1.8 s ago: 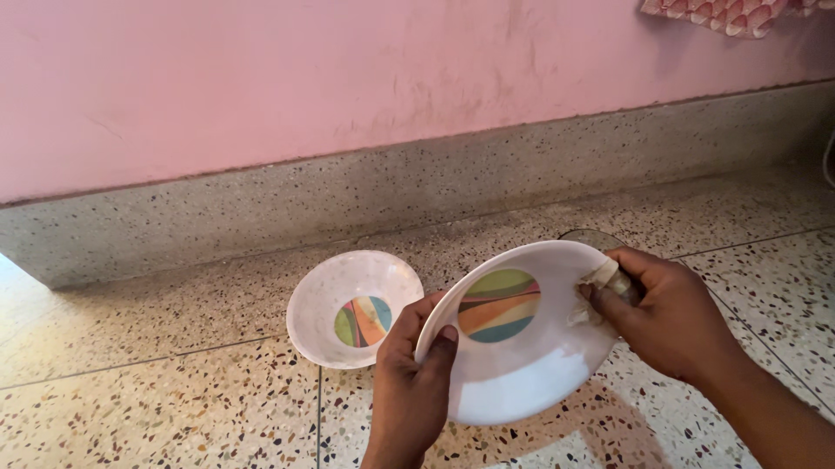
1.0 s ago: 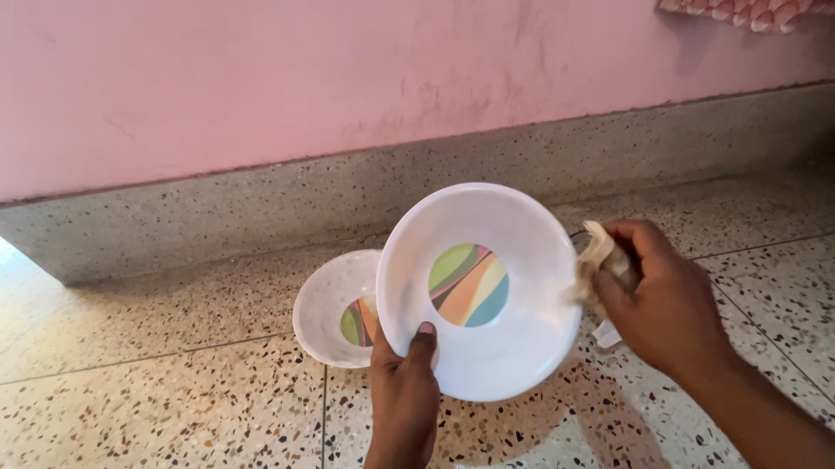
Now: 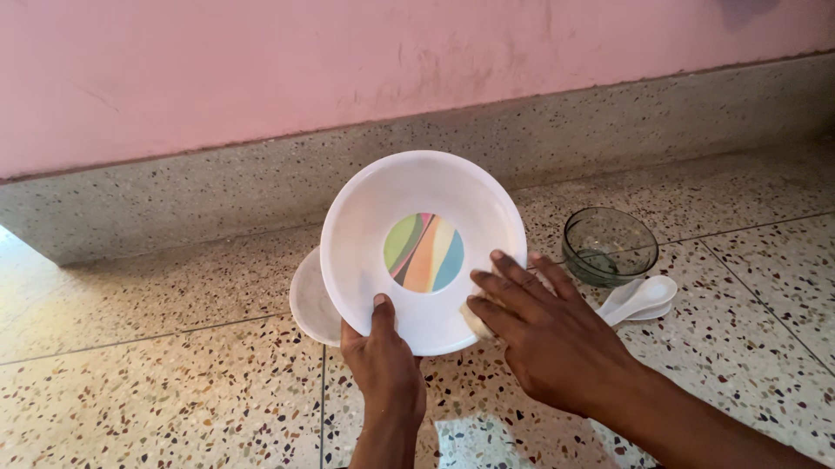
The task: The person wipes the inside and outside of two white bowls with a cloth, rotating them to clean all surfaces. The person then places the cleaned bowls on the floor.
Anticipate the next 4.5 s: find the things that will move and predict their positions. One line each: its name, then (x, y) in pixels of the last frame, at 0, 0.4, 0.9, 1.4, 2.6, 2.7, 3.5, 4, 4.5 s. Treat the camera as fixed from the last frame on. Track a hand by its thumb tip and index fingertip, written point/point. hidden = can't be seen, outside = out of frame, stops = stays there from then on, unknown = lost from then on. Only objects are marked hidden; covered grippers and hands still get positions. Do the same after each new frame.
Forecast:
white bowl with colorful striped center: (423, 253) (457, 259) (480, 263) (486, 262) (506, 271) (503, 274) (530, 254) (535, 263) (493, 264)
small crumpled beige cloth: (478, 318) (514, 304) (505, 316) (478, 371) (533, 287) (528, 290) (518, 214) (464, 270) (469, 312)
left hand: (380, 299)/(373, 281) (399, 300)/(375, 279) (428, 306)/(423, 281) (432, 313)/(424, 287) (447, 309)/(442, 275) (447, 310)/(440, 272) (459, 287)/(459, 254) (451, 301)/(459, 265) (423, 282)/(431, 268)
right hand: (518, 341)/(475, 300) (562, 327)/(513, 267) (553, 342)/(505, 277) (515, 396)/(460, 328) (542, 316)/(530, 252) (538, 317)/(528, 255) (551, 271)/(511, 226) (502, 318)/(459, 279) (498, 350)/(462, 322)

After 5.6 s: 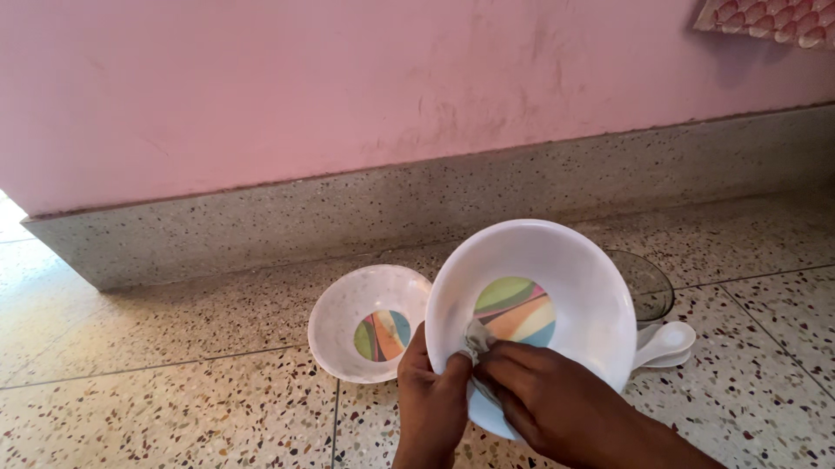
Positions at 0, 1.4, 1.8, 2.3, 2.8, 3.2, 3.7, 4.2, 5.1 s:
white bowl with colorful striped center: (528, 326) (531, 324) (535, 325) (523, 309) (517, 305) (537, 317) (544, 323) (529, 318) (520, 301)
small crumpled beige cloth: (478, 349) (481, 369) (485, 362) (526, 324) (505, 374) (482, 370) (516, 322) (497, 371) (495, 370)
left hand: (465, 356)/(464, 320) (456, 332)/(464, 322) (458, 328)/(469, 322) (442, 318)/(455, 309) (438, 319)/(454, 308) (452, 321)/(469, 313) (458, 321)/(472, 313) (445, 320)/(461, 308) (454, 318)/(459, 300)
right hand: (499, 398)/(481, 372) (502, 390)/(470, 339) (518, 384)/(475, 344) (549, 344)/(532, 293) (522, 388)/(499, 357) (510, 391)/(466, 333) (545, 347)/(510, 285) (515, 384)/(481, 349) (525, 388)/(492, 365)

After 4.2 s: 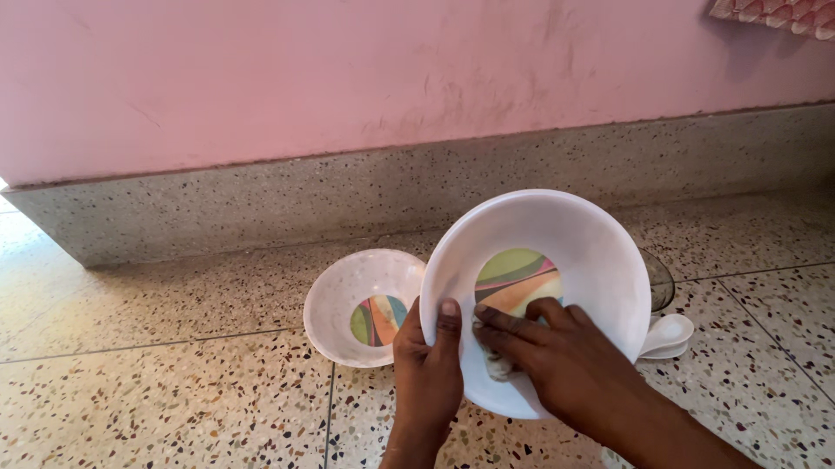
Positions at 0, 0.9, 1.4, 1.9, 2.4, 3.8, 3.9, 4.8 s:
white bowl with colorful striped center: (532, 301) (525, 283) (535, 264) (537, 259) (546, 276) (566, 312) (568, 311) (563, 300)
small crumpled beige cloth: (496, 354) (495, 353) (522, 319) (535, 311) (544, 315) (550, 319) (552, 317) (557, 312)
left hand: (446, 301)/(463, 290) (456, 299)/(461, 281) (467, 292)/(464, 274) (470, 288)/(466, 272) (481, 318)/(482, 301) (491, 347)/(493, 328) (496, 345)/(498, 325) (481, 339)/(478, 313)
right hand: (514, 367)/(481, 332) (525, 371)/(492, 347) (541, 339)/(518, 321) (556, 326)/(531, 306) (570, 325)/(544, 310) (571, 318)/(546, 313) (573, 315)/(547, 311) (583, 324)/(554, 302)

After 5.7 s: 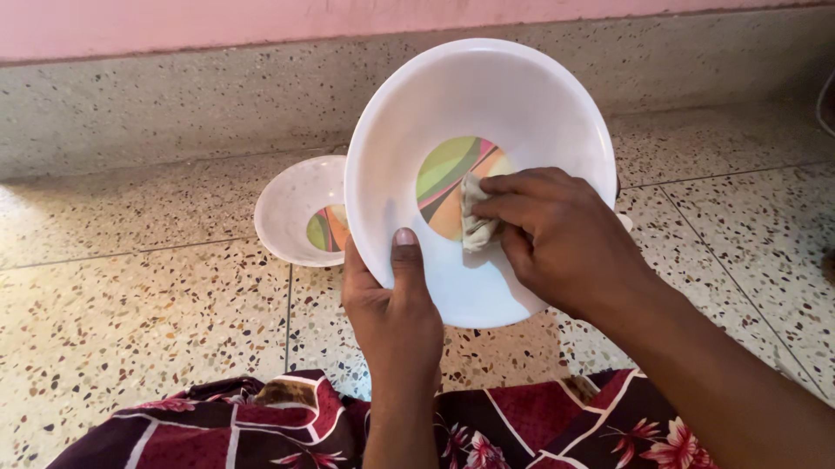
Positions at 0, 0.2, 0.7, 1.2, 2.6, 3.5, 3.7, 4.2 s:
white bowl with colorful striped center: (479, 182) (478, 175) (447, 154) (450, 173) (478, 195) (471, 200) (458, 191) (486, 196)
small crumpled beige cloth: (476, 215) (477, 210) (483, 168) (461, 207) (481, 223) (431, 262) (476, 233) (427, 258)
left hand: (402, 231)/(392, 211) (398, 218)/(391, 200) (369, 163)/(377, 146) (377, 184)/(388, 178) (404, 193)/(412, 196) (394, 198)/(401, 180) (379, 200)/(383, 184) (397, 188)/(417, 193)
right hand: (500, 224)/(477, 207) (500, 225)/(473, 199) (517, 196)/(490, 157) (492, 233)/(470, 194) (505, 244)/(482, 209) (448, 283)/(418, 249) (486, 257)/(463, 239) (447, 284)/(412, 227)

